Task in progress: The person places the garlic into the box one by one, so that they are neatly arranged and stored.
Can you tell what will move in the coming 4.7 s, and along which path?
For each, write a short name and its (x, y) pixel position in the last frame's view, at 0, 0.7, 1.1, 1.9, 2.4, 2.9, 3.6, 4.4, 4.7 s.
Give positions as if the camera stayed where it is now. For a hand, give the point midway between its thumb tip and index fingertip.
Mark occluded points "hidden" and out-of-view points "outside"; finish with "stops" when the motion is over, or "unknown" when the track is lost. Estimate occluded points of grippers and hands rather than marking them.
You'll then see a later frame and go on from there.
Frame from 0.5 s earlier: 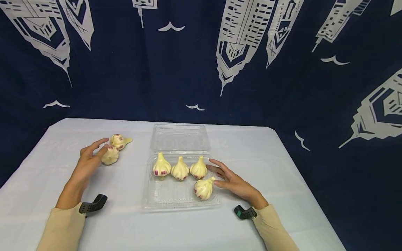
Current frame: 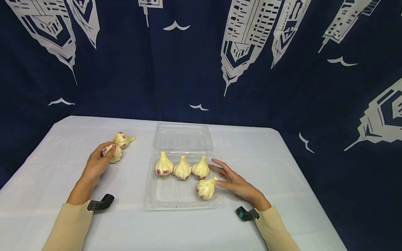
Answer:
garlic bulb: (113, 153) (102, 152) (105, 148) (134, 150) (156, 162) (172, 173) (183, 187) stops
left hand: (119, 144) (109, 143) (115, 142) (144, 148) (167, 160) (184, 176) (194, 189) stops

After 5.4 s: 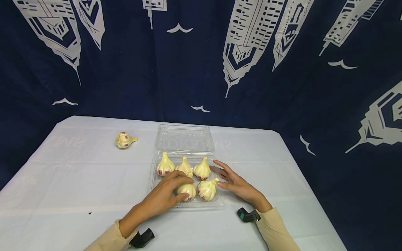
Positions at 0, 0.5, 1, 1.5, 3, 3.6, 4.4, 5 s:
garlic bulb: (124, 141) (124, 141) (124, 141) (124, 141) (126, 141) (134, 138) (142, 148) (150, 168)
left hand: (196, 189) (192, 182) (156, 149) (136, 132) (138, 138) (147, 138) (154, 148) (165, 167)

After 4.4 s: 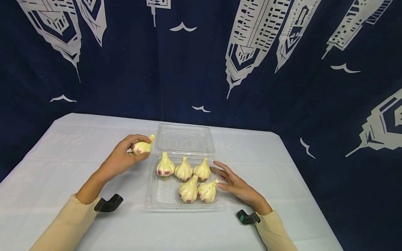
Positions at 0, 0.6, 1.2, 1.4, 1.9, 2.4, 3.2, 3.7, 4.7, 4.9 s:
garlic bulb: (142, 148) (150, 169) (163, 183) (165, 185) stops
left hand: (154, 148) (165, 167) (178, 184) (179, 186) (179, 188) (174, 184) (152, 142) (158, 142) (162, 141) (159, 137)
right hand: (220, 174) (220, 174) (220, 173) (220, 173) (220, 174) (221, 173) (223, 150) (217, 149) (219, 145) (220, 144)

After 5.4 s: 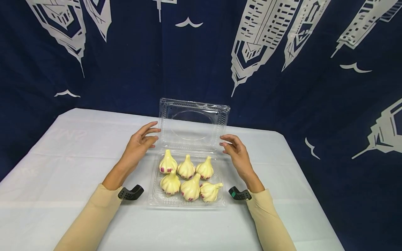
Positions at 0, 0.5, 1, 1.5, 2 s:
clear plastic box with hinged lid: (189, 149) (191, 152) (190, 169) (189, 177) (188, 177)
left hand: (161, 129) (163, 130) (155, 160) (155, 188) (157, 191)
right hand: (228, 139) (238, 135) (243, 162) (235, 188) (229, 194)

